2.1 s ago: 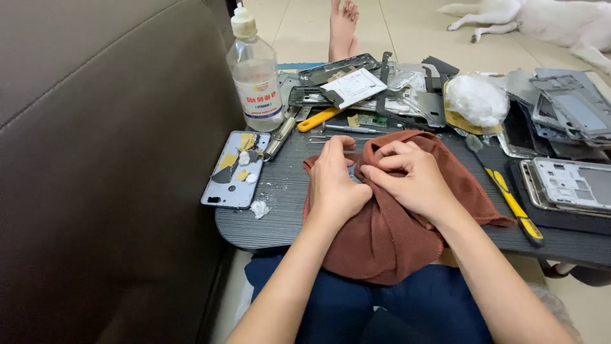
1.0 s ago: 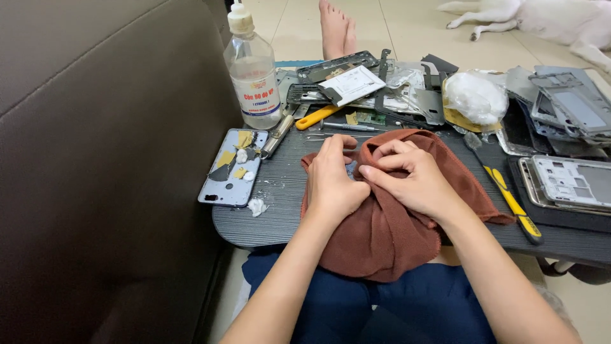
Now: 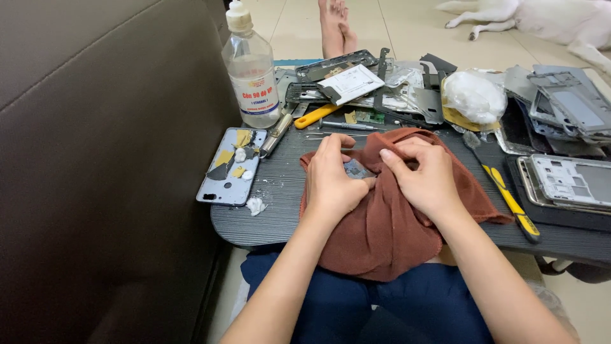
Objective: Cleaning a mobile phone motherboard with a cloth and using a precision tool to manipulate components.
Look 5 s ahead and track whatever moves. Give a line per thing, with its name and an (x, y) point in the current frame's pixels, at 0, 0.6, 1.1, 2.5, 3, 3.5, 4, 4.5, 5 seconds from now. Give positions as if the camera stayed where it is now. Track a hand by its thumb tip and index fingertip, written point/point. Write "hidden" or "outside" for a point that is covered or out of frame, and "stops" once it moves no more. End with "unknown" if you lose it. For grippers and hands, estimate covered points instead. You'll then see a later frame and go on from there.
left hand: (367, 183)/(353, 145) (357, 178)/(353, 147) (357, 178)/(354, 148) (356, 178)/(354, 148) (358, 173)/(353, 147) (357, 180)/(353, 147) (357, 178)/(353, 148) (362, 177)/(354, 149) (363, 178)/(354, 149)
right hand: (381, 153)/(382, 158) (362, 164)/(361, 170) (364, 170)/(358, 169) (362, 169)/(358, 175) (364, 167)/(357, 169) (375, 163)/(370, 165) (361, 171)/(357, 175) (366, 171)/(364, 170) (369, 167)/(371, 176)

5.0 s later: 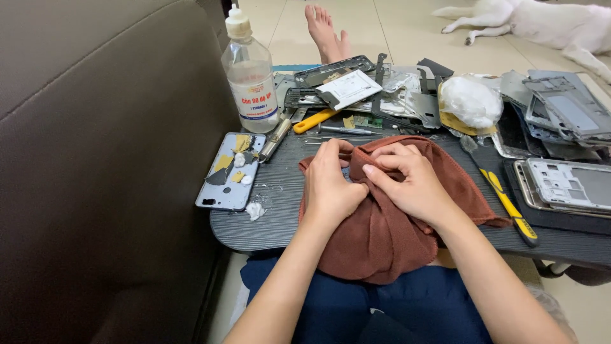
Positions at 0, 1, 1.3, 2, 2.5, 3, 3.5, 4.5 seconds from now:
right hand: (367, 171)/(369, 180) (367, 176)/(364, 179) (371, 172)/(373, 177) (359, 170)/(353, 174) (365, 167)/(361, 174) (374, 168)/(373, 177) (371, 164)/(369, 176) (362, 176)/(364, 189)

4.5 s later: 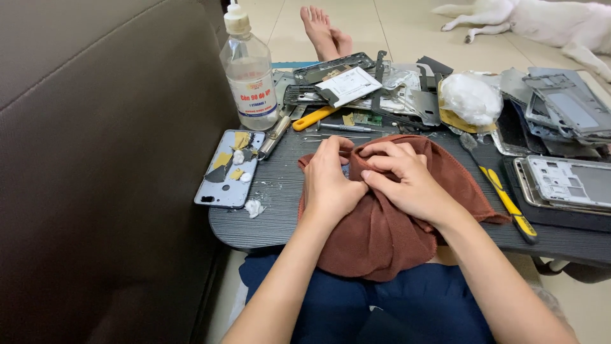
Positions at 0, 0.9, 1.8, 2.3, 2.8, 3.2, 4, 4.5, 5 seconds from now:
right hand: (361, 174)/(364, 186) (364, 163)/(356, 189) (366, 170)/(353, 164) (365, 174)/(359, 180) (360, 172)/(347, 171) (361, 176)/(356, 184) (361, 178)/(350, 179) (359, 174)/(349, 164) (365, 174)/(355, 176)

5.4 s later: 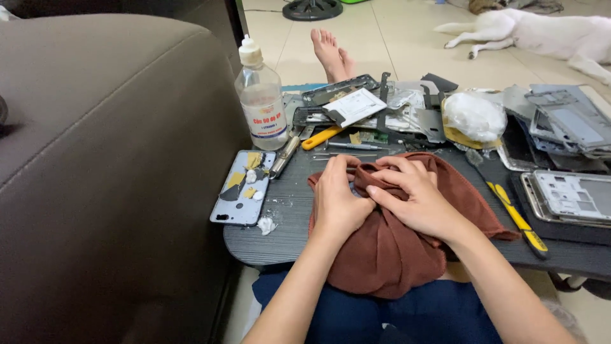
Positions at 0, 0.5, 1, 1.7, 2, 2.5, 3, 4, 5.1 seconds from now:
left hand: (369, 198)/(361, 168) (372, 197)/(360, 167) (379, 204)/(359, 167) (377, 203)/(360, 166) (379, 204)/(358, 166) (362, 200)/(359, 166) (364, 197)/(359, 167) (365, 200)/(358, 170) (374, 169)/(372, 173)
right hand: (371, 191)/(367, 185) (375, 192)/(369, 194) (384, 181)/(382, 192) (381, 183)/(377, 191) (395, 171)/(387, 180) (371, 184)/(357, 191) (368, 189)/(374, 208) (375, 189)/(371, 185) (387, 186)/(383, 169)

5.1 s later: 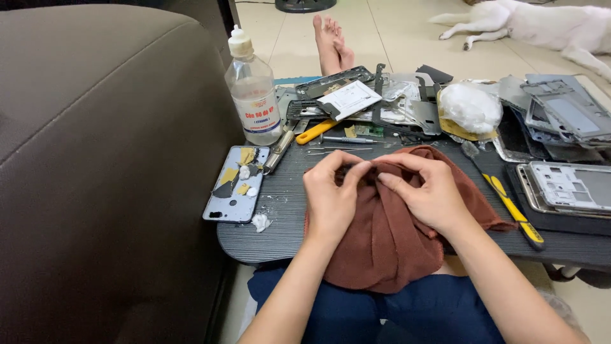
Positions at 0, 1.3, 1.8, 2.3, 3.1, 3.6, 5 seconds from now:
reddish-brown cloth: (394, 222) (393, 225) (393, 225) (393, 225) (385, 219) (384, 230) (385, 223)
blue phone motherboard: hidden (392, 164) (404, 158) (393, 155) (442, 147) (428, 118) (326, 206)
left hand: (367, 162)/(366, 166) (393, 180)/(391, 174) (393, 180)/(388, 150) (379, 169)/(377, 148) (337, 181)/(347, 168) (459, 210)/(454, 187) (334, 198)/(342, 193)
right hand: (381, 179)/(376, 162) (394, 159)/(388, 171) (409, 148)/(404, 151) (411, 152)/(407, 175) (468, 130)/(462, 150) (455, 97)/(437, 110) (343, 151)/(336, 143)

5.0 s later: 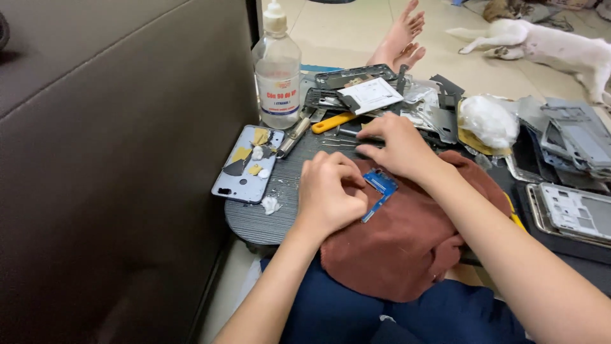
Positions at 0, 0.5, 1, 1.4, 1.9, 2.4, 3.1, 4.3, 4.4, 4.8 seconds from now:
metal tweezers: (344, 143) (353, 126) (285, 150) (261, 158) (259, 158) (254, 159) (380, 168) (403, 178) stops
small yellow tape piece: (255, 170) (255, 170) (255, 170) (255, 170) (248, 169) (249, 166) hidden (376, 175) stops
left hand: (352, 194)/(361, 190) (334, 190)/(341, 189) (342, 200)/(341, 197) (340, 192)/(339, 193) (341, 191)/(336, 194) (342, 192)/(339, 195) (358, 178)/(334, 174) (380, 199)/(362, 171) stops
right hand: (364, 149)/(359, 140) (365, 135)/(365, 131) (289, 156)/(290, 150) (265, 157)/(272, 154) (264, 162)/(269, 156) (263, 157)/(265, 156) (391, 169)/(392, 172) (398, 183)/(403, 184) stops

